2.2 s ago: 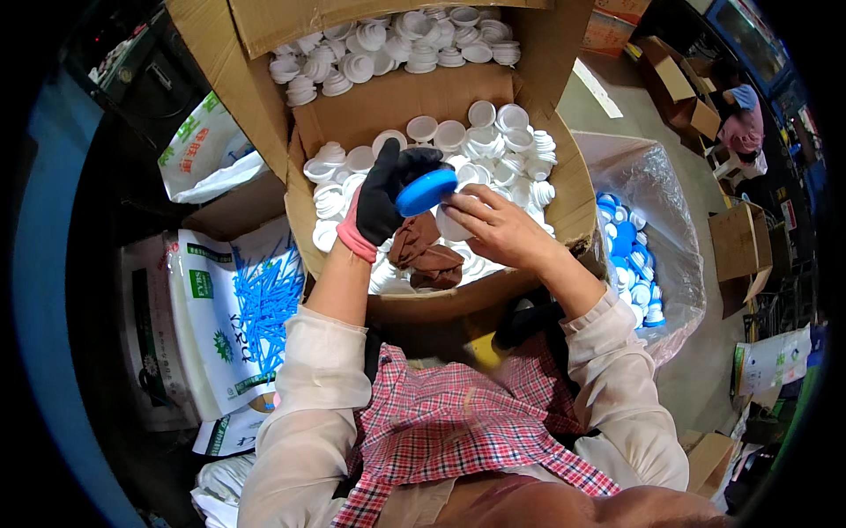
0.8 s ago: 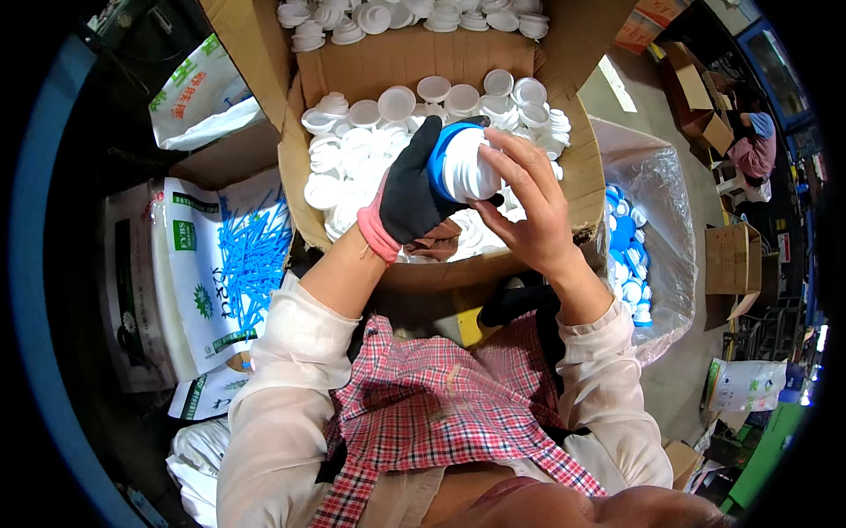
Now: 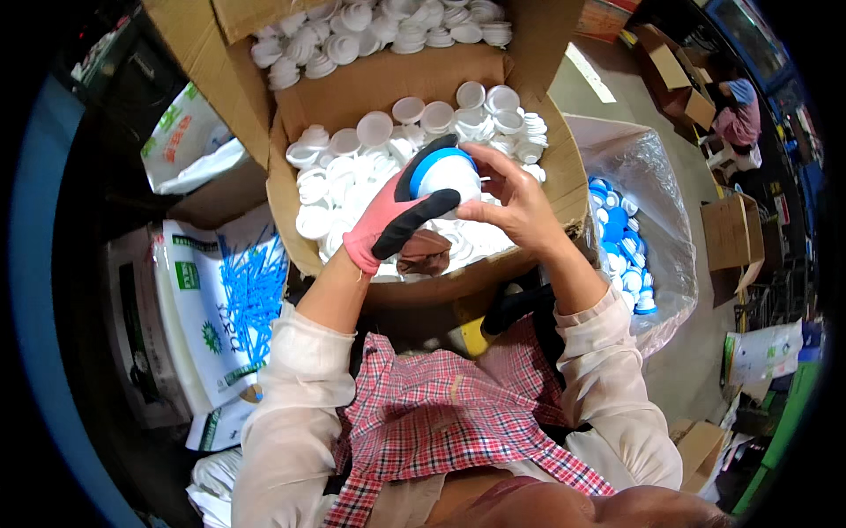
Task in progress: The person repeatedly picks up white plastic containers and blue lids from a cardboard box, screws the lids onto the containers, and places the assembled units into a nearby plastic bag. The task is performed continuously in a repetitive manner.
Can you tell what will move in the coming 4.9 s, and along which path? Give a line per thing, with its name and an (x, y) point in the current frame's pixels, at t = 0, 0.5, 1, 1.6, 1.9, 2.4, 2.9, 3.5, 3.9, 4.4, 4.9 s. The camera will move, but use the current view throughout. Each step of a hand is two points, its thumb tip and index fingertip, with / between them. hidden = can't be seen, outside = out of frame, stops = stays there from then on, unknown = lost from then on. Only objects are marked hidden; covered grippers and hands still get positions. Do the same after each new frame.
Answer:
blue plastic lid: (440, 169) (461, 171) (457, 157) (626, 288) hidden hidden hidden hidden hidden hidden hidden
white plastic container: (448, 182) (461, 180) (457, 172) (625, 289) hidden hidden hidden hidden hidden hidden hidden
left hand: (450, 192)/(449, 153) (444, 178)/(449, 170) (431, 178)/(430, 160) (472, 237)/(470, 217) (466, 242)/(469, 229) (462, 245)/(470, 232) (471, 239)/(472, 231) (450, 246)/(460, 229) (455, 244)/(463, 228) (419, 230)/(417, 208) (298, 299)/(307, 295)
right hand: (458, 211)/(467, 143) (468, 198)/(475, 144) (485, 182)/(479, 162) (621, 290)/(634, 277) (578, 320)/(580, 305) (594, 278)/(598, 264) (572, 304)/(571, 277) (569, 317)/(583, 289) (575, 312)/(587, 285) (579, 307)/(592, 285) (586, 300)/(595, 281)

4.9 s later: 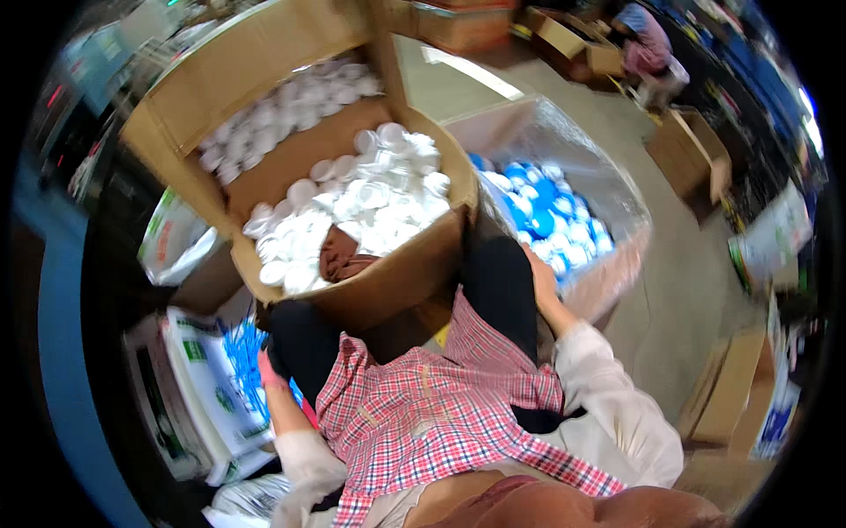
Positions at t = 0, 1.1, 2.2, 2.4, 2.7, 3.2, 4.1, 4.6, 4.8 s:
large printed cardboard box of white containers: (280, 112) (280, 112) (279, 118) (279, 109) (311, 113) (314, 117) (274, 108) (272, 90) (277, 90)
left hand: (278, 337)/(285, 334) (285, 339)/(290, 342) (172, 169)/(165, 172) (182, 223)/(171, 218) (214, 268)/(203, 260) (226, 283)/(217, 278) (187, 207)/(179, 205) (198, 127)/(192, 132) (192, 120)/(182, 129)
right hand: (525, 263)/(526, 244) (524, 259)/(528, 243) (395, 33)/(402, 28) (429, 64)/(434, 60) (476, 110)/(483, 106) (476, 133)/(482, 124) (390, 61)/(401, 62) (361, 49)/(368, 48) (367, 46)/(374, 42)

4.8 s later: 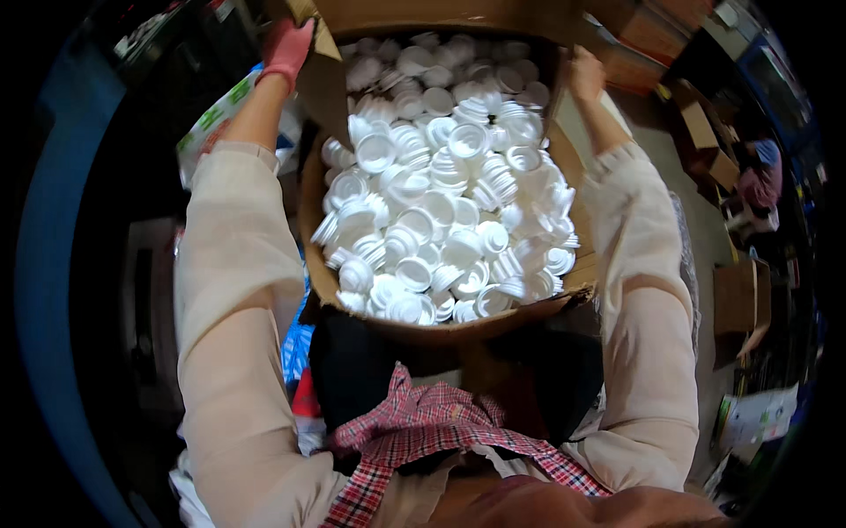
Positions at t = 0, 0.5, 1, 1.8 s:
large printed cardboard box of white containers: (443, 40) (429, 75) stops
red zippered pouch: (305, 393) (305, 393) (312, 389) (255, 392)
left hand: (314, 20)/(294, 24) (206, 281)/(204, 273) (329, 386)/(325, 379) (270, 398)/(266, 389)
right hand: (566, 52)/(572, 51) (590, 239)/(587, 234) (536, 309)/(532, 303) (293, 391)/(272, 380)

